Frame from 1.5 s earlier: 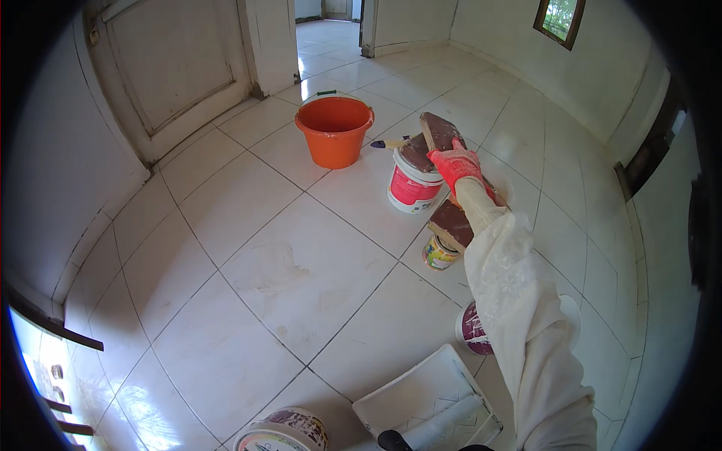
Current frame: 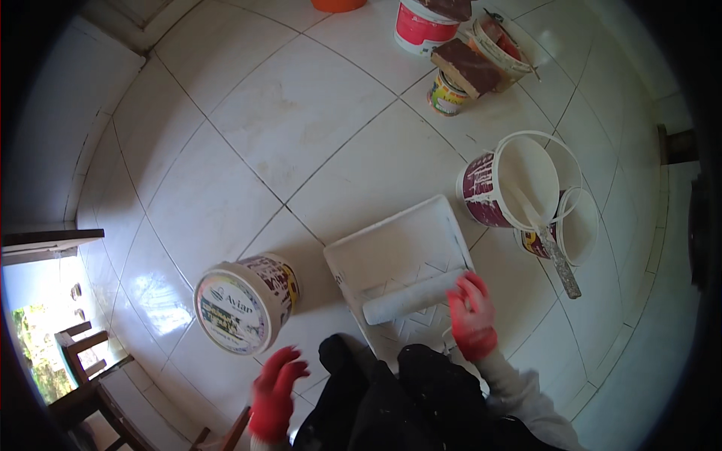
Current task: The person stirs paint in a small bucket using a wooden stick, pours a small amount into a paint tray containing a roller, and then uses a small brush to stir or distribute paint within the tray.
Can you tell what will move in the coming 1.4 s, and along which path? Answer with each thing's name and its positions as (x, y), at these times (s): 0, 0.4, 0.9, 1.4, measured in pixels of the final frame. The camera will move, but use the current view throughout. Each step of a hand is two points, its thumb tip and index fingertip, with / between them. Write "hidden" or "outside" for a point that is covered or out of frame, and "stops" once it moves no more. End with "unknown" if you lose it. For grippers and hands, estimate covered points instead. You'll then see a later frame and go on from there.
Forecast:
white paint tray with roller: (403, 280) (407, 279) (417, 278) (424, 264)
left hand: (299, 373)/(295, 354) (363, 333)/(355, 313) (374, 325)/(370, 313) (372, 305)/(366, 295)
right hand: (451, 294)/(458, 278) (491, 301)/(486, 297) (490, 286)/(487, 289) (501, 280)/(498, 289)

